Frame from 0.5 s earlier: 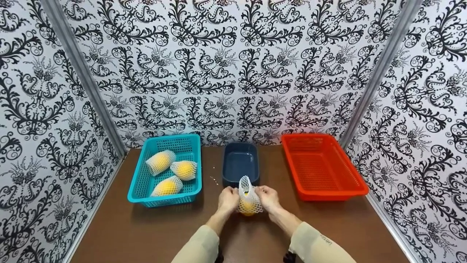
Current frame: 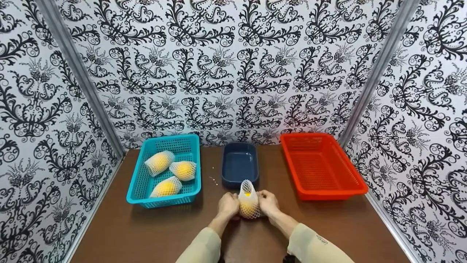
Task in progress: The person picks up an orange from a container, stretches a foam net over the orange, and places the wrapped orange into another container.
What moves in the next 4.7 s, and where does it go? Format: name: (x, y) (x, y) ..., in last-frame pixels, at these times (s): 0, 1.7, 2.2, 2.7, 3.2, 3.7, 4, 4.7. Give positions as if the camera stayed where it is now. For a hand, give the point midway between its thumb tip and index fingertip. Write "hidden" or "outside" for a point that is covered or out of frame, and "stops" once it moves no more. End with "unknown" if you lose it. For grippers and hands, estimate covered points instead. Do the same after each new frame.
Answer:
orange: (249, 207) (243, 190) (249, 188) (252, 186) (251, 186) (245, 186) (243, 187) (215, 180)
white foam net: (249, 200) (243, 191) (248, 192) (252, 190) (251, 190) (246, 190) (244, 190) (216, 183)
right hand: (258, 196) (246, 188) (249, 188) (253, 185) (251, 186) (256, 184) (254, 186) (230, 194)

